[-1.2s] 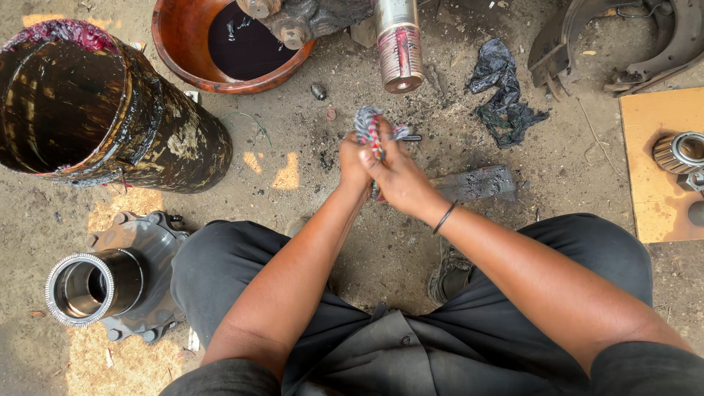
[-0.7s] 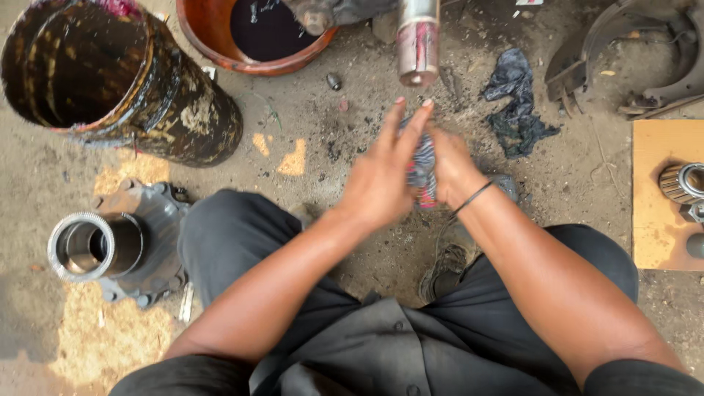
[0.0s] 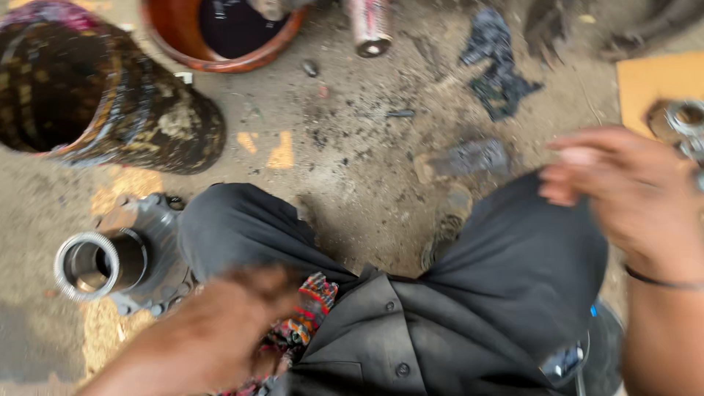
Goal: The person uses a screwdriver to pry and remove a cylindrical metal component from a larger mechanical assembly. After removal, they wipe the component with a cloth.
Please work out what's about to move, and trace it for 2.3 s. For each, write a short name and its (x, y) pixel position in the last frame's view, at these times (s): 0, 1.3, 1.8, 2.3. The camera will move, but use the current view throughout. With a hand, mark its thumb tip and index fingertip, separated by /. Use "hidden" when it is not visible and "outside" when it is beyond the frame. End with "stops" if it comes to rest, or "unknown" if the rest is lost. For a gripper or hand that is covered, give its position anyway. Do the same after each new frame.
multicolored patterned cloth: (299, 324) (282, 311) stops
dark smartphone: hidden hidden outside (540, 128)
left hand: (271, 352)/(301, 297) (472, 353)/(532, 336) (480, 278)/(531, 236) (420, 115)/(432, 130)
right hand: (572, 171)/(559, 159) outside/(503, 375) outside (583, 192)/(590, 193)

